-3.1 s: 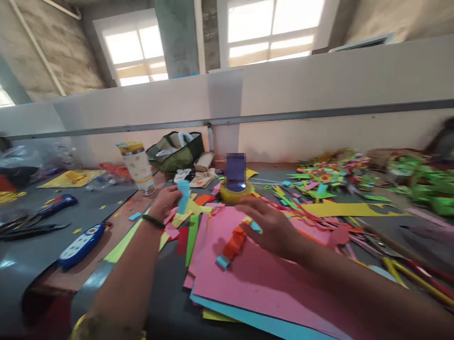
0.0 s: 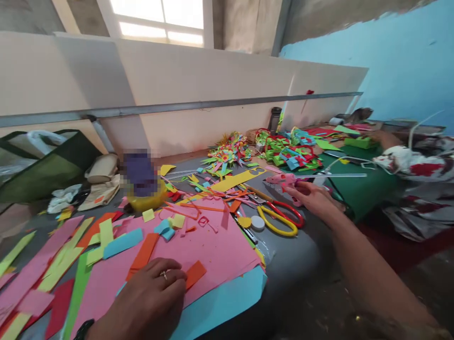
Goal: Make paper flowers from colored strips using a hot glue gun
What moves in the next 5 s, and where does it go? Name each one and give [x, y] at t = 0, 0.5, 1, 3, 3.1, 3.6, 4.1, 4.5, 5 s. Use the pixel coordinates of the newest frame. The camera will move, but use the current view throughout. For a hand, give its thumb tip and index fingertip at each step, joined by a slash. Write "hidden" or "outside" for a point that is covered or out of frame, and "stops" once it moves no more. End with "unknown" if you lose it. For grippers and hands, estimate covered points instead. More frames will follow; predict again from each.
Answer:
pink hot glue gun: hidden [293, 188] [217, 249] [283, 187] [278, 189] stops
short orange paper strip: [194, 275] [194, 271] [193, 270] [180, 278] [180, 265] [178, 252] [177, 260] [181, 263] [183, 267]
left hand: [178, 284]/[186, 297] [182, 287]/[187, 300] [182, 288]/[185, 297] [176, 279]/[189, 279] [172, 274]/[183, 275] [168, 266]/[173, 260] [179, 257]/[184, 268] [180, 262]/[187, 274] [183, 267]/[187, 280]

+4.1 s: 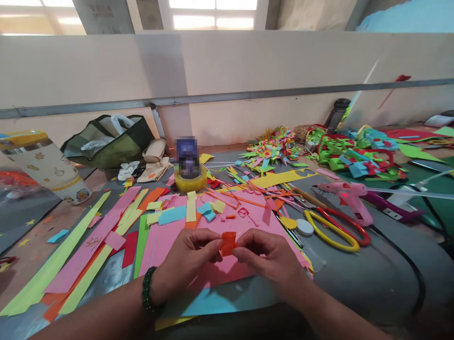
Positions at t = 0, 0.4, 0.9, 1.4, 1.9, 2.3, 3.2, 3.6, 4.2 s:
short orange paper strip: [228, 243] [231, 246] [232, 250] [227, 259] [235, 228] stops
short orange paper strip: hidden hidden hidden hidden [189, 228] [192, 224] [192, 222] [192, 221] [216, 221]
left hand: [229, 240]/[230, 252] [228, 246]/[233, 258] [231, 250]/[233, 263] [227, 253]/[225, 234] [186, 213]/[186, 216] [190, 225]/[182, 230] [191, 221]/[191, 217] [193, 221]/[191, 208] [204, 230]/[216, 233]
right hand: [232, 249]/[233, 254] [233, 242]/[239, 251] [236, 244]/[238, 233] [234, 254]/[230, 234] [242, 216]/[238, 205] [258, 211]/[254, 208] [200, 210]/[207, 216] [199, 211]/[201, 204] [210, 215]/[213, 208]

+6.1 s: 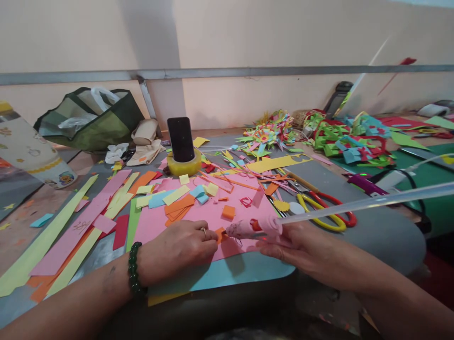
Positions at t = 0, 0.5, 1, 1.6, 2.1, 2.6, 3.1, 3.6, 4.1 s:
pink hot glue gun: [257, 228] [312, 198] [348, 179] [360, 178] stops
short orange paper strip: hidden [219, 234] [213, 215] [221, 228] [223, 221] [219, 220] [218, 219] [221, 226] [236, 200]

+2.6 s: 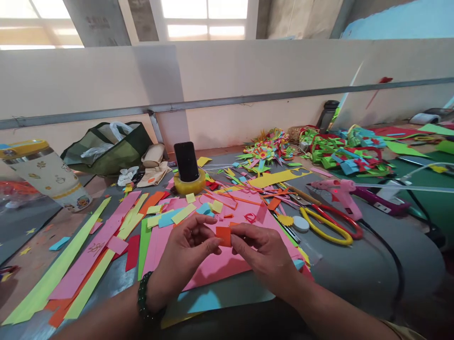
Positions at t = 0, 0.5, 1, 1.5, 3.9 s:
pink hot glue gun: [340, 193] [340, 193] [340, 193] [340, 193] [261, 247]
short orange paper strip: [223, 236] [222, 235] [226, 242] [239, 217] [247, 210]
short orange paper strip: hidden hidden hidden [190, 224] [213, 257]
left hand: [225, 237]/[217, 224] [225, 240]/[223, 237] [228, 244]/[223, 248] [191, 216]/[186, 221] [204, 256]/[205, 252]
right hand: [228, 238]/[221, 241] [229, 236]/[222, 241] [229, 245]/[230, 250] [245, 211]/[243, 212] [266, 265]/[280, 270]

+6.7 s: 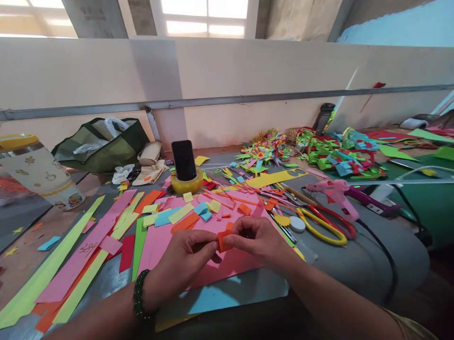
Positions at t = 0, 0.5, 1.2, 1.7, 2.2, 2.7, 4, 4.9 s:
pink hot glue gun: [334, 193] [334, 193] [334, 193] [334, 193] [334, 193] [334, 193] hidden [250, 241]
short orange paper strip: [225, 241] [226, 247] [237, 220] stops
short orange paper strip: [185, 223] [185, 223] [185, 223] [190, 223] [194, 228] [217, 239] [209, 255] [206, 256]
left hand: [223, 242]/[228, 258] [223, 248]/[227, 262] [183, 222]/[180, 226] [188, 222]/[181, 227] [190, 211]/[197, 212] [214, 229]/[218, 247] [206, 240]/[208, 240] [205, 241]/[208, 241]
right hand: [222, 237]/[232, 243] [224, 243]/[227, 225] [238, 216]/[236, 204] [256, 205]/[253, 198] [233, 216]/[230, 205] [230, 253]/[228, 257] unknown

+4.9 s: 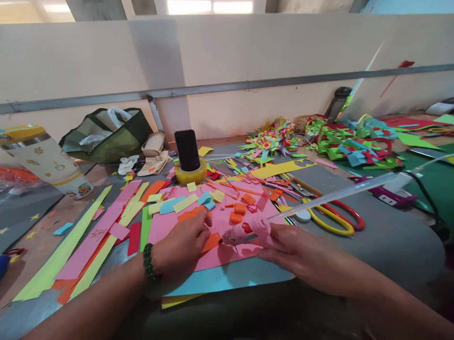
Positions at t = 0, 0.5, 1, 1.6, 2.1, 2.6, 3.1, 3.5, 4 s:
pink hot glue gun: [254, 229] [363, 168] [349, 183] stops
short orange paper strip: [210, 243] [212, 232] [215, 222] [221, 216] [227, 223] [226, 226] [229, 226] [228, 228] [243, 208]
left hand: [209, 229]/[212, 229] [219, 220]/[216, 219] [219, 218]/[212, 218] [222, 218]/[224, 225] [226, 226]/[230, 232] [226, 227]/[232, 234] [227, 229]/[234, 233] [232, 234]/[236, 239] [205, 216]/[200, 209]
right hand: [256, 248]/[275, 255] [338, 182]/[346, 197] [341, 191]/[354, 196] [225, 222]/[232, 228] [226, 218]/[235, 226] [225, 221]/[234, 217] [229, 220]/[236, 213] [229, 224]/[233, 217] [245, 200]/[243, 196]

